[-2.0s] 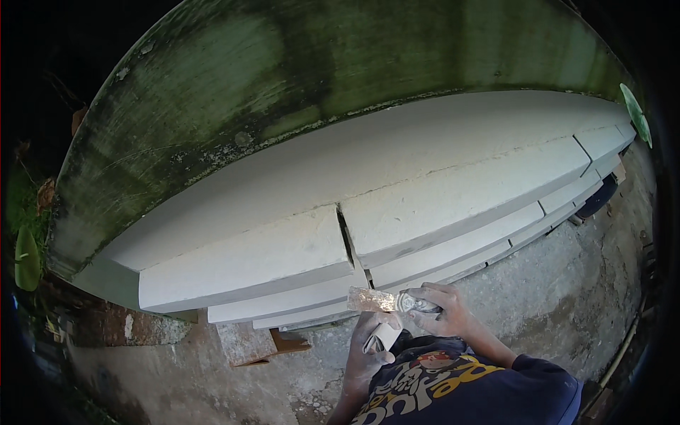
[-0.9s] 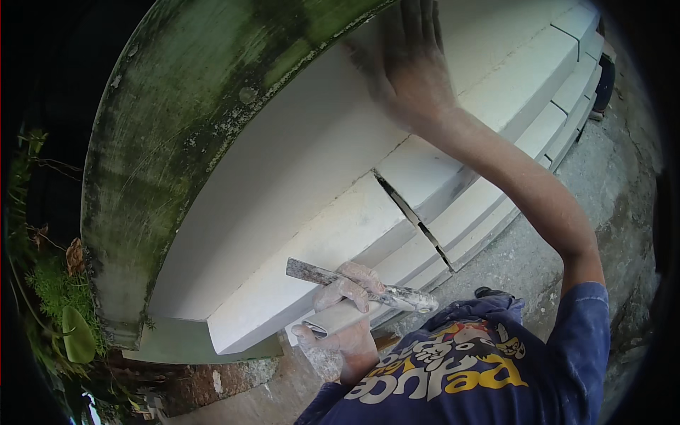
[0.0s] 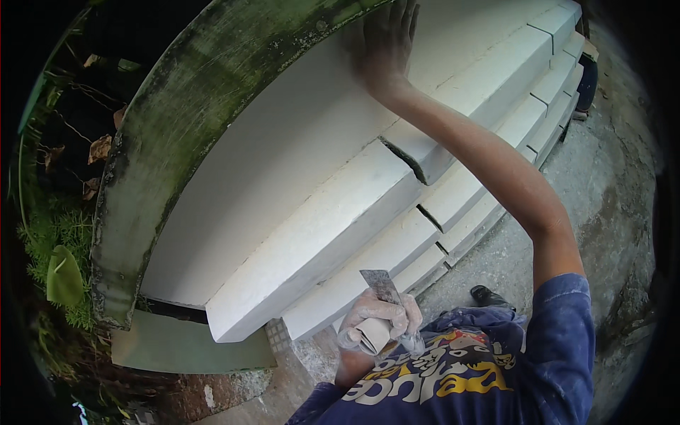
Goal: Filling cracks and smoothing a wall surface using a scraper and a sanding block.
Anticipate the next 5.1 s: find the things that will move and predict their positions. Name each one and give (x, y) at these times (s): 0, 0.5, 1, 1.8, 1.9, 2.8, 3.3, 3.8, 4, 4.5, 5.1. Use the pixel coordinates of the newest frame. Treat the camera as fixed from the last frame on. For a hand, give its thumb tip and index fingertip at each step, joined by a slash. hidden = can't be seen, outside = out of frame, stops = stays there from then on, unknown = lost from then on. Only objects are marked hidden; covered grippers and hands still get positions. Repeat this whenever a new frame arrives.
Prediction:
metal putty scraper: (393, 306) (401, 303) (362, 326) (402, 252) (400, 252) (498, 118) (489, 49) (445, 61) (445, 59) (439, 64) (449, 63)
folded white sandpaper: (371, 335) (377, 328) (358, 342) (424, 249) (423, 253) (501, 163) (493, 63) (466, 66) (471, 68) (463, 75) (466, 79)
left hand: (330, 330)/(392, 330) (364, 323)/(405, 331) (319, 342)/(368, 340) (437, 255)/(422, 236) (433, 257)/(420, 238) (525, 136)/(499, 131) (516, 53)/(464, 56) (488, 53)/(445, 60) (491, 54)/(449, 63) (489, 57)/(442, 71) (487, 60)/(450, 75)
right hand: (345, 20)/outside (274, 227)/(238, 234) (484, 9)/outside (439, 287)/(421, 238) (439, 280)/(431, 227) (529, 121)/(506, 96) (505, 51)/(486, 39) (480, 61)/(457, 51) (480, 61)/(455, 48) (479, 63)/(451, 51) (482, 66)/(454, 54)

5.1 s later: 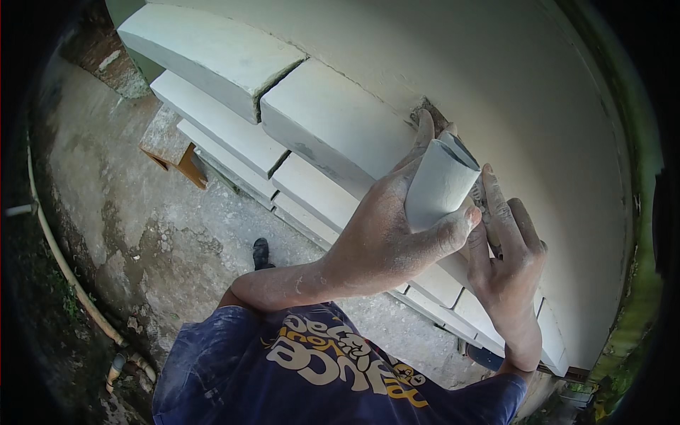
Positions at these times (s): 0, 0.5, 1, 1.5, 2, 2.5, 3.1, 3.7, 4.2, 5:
metal putty scraper: (467, 159) (459, 151) (434, 119) (449, 130) (453, 141) (452, 138) (469, 147) (463, 148) (467, 159) (449, 147)
folded white sandpaper: (441, 183) (433, 182) (423, 170) (423, 165) (423, 177) (446, 200) (454, 205) (448, 205) (453, 212) (459, 219)
left hand: (476, 220)/(451, 162) (460, 221)/(440, 132) (456, 216)/(435, 122) (457, 227)/(440, 127) (446, 208)/(426, 109) (458, 229)/(452, 171) (465, 241)/(464, 173) (461, 252)/(458, 128) (463, 257)/(453, 124) (469, 268)/(455, 117)
right hand: (477, 219)/(487, 171) (467, 213)/(479, 166) (460, 210)/(471, 161) (458, 199)/(468, 147) (457, 194)/(461, 143) (474, 201)/(473, 149) (479, 221)/(494, 158) (480, 206)/(483, 156) (476, 213)/(484, 165) (448, 217)/(468, 161)

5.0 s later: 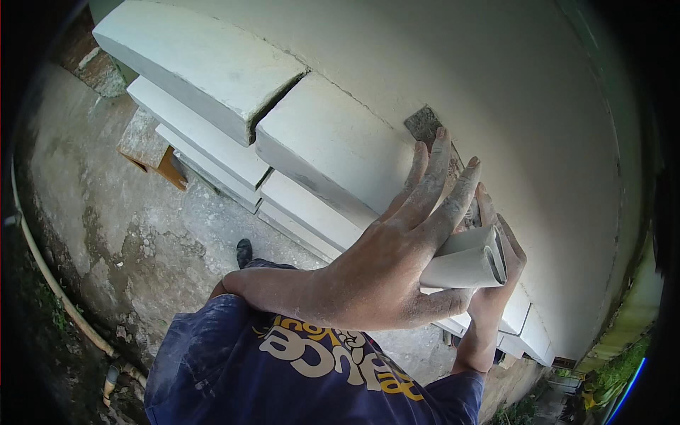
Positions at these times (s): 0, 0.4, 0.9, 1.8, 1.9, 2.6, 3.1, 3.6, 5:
metal putty scraper: (457, 178) (454, 172) (471, 184) (460, 173) (457, 169) (457, 173) (452, 167) (451, 163) (458, 168)
folded white sandpaper: (466, 260) (467, 250) (470, 261) (467, 249) (468, 249) (465, 250) (462, 245) (458, 241) (463, 251)
left hand: (470, 300)/(473, 158) (469, 285)/(463, 151) (471, 298)/(474, 163) (470, 284)/(468, 149) (470, 284)/(467, 149) (468, 288)/(471, 153) stops
right hand: (448, 243)/(473, 191) (448, 241)/(479, 183) (468, 249)/(498, 193) (460, 239)/(487, 184) (459, 239)/(485, 184) (444, 241)/(479, 186) (451, 232)/(475, 183) (459, 224)/(479, 179) (466, 219)/(484, 179)

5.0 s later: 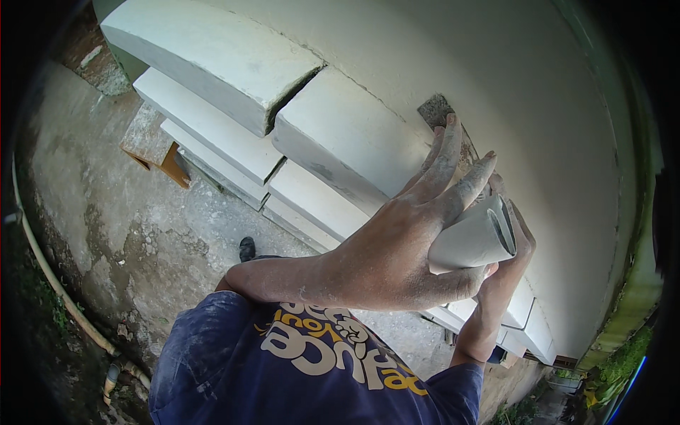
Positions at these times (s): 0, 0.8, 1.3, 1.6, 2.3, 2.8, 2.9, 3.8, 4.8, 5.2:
metal putty scraper: (467, 161) (469, 157) (466, 154) (466, 152) (477, 159) (474, 157) (475, 157) (467, 158) (477, 179) (499, 195)
folded white sandpaper: (474, 238) (468, 232) (468, 231) (468, 230) (466, 231) (463, 230) (464, 233) (458, 232) (443, 230) (404, 184)
left hand: (478, 278)/(483, 152) (475, 277)/(483, 149) (475, 276)/(483, 154) (474, 277)/(483, 151) (471, 274)/(486, 160) (469, 271)/(483, 155) (469, 270)/(484, 154) (466, 265)/(476, 155) (451, 272)/(469, 166) (416, 208)/(424, 100)
right hand: (474, 211)/(491, 173) (471, 210)/(490, 173) (475, 210)/(493, 174) (473, 209)/(492, 175) (479, 211)/(499, 176) (476, 207)/(499, 176) (476, 206)/(500, 177) (472, 203)/(493, 179) (471, 219)/(492, 198) (484, 227)/(506, 216)

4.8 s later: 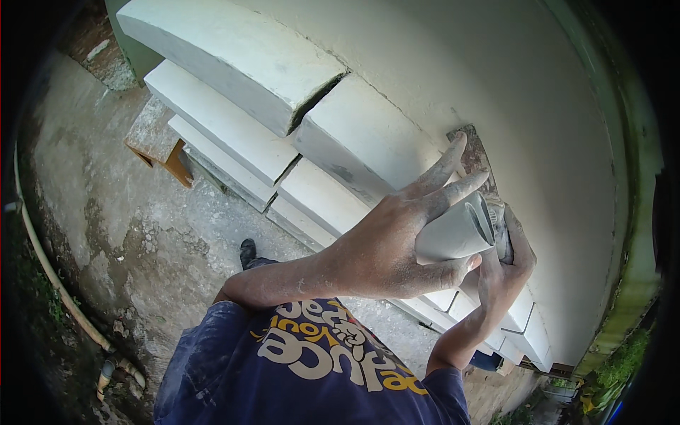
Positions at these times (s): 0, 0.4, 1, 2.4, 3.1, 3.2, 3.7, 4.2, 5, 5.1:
metal putty scraper: (486, 185) (504, 201) (493, 257) (477, 188) stops
folded white sandpaper: (455, 231) (423, 186) (436, 247) (432, 219) stops
left hand: (462, 271)/(481, 172) (432, 209)/(443, 109) (437, 282)/(442, 208) (431, 233)/(455, 156) (427, 236)/(440, 157) (429, 234)/(441, 156) (431, 237)/(441, 155) (424, 235)/(452, 158) (427, 240)/(446, 159) (419, 237)/(453, 161)
right hand: (478, 223)/(497, 203) (490, 230)/(510, 221) (474, 276)/(494, 268) (471, 221)/(497, 202) stops

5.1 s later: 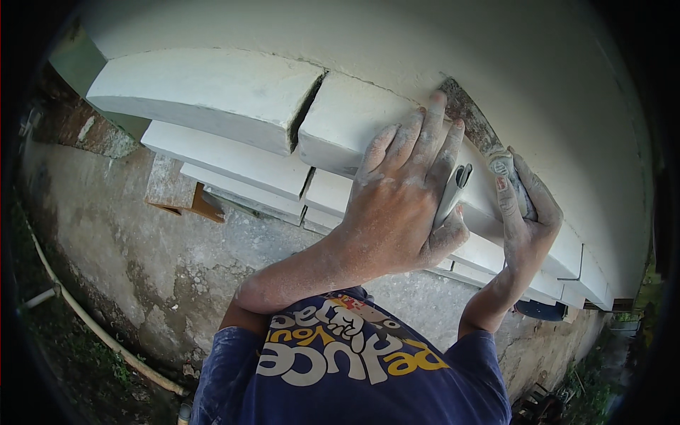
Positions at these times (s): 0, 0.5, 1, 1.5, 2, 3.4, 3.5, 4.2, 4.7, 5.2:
metal putty scraper: (493, 147) (496, 148) (495, 149) (495, 148) (496, 148) (381, 194) (368, 197) (336, 147) (348, 170) (144, 107)
folded white sandpaper: (454, 193) (457, 195) (453, 191) (457, 191) (461, 194) (284, 254) (287, 250) (329, 215) (361, 209) (470, 127)
left hand: (450, 214)/(459, 128) (456, 211)/(462, 128) (460, 214)/(453, 124) (464, 215)/(454, 124) (468, 216)/(456, 127) (248, 271)/(346, 180) (248, 257)/(337, 179) (315, 198)/(337, 190) (362, 234)/(358, 229) (141, 124)/(179, 123)
right hand: (499, 181)/(518, 155) (497, 183)/(517, 155) (499, 182)/(519, 155) (494, 180)/(516, 154) (496, 179)/(517, 153) (384, 234)/(416, 200) (370, 234)/(401, 199) (326, 283)/(347, 210) (330, 255)/(365, 177) (417, 109)/(492, 126)

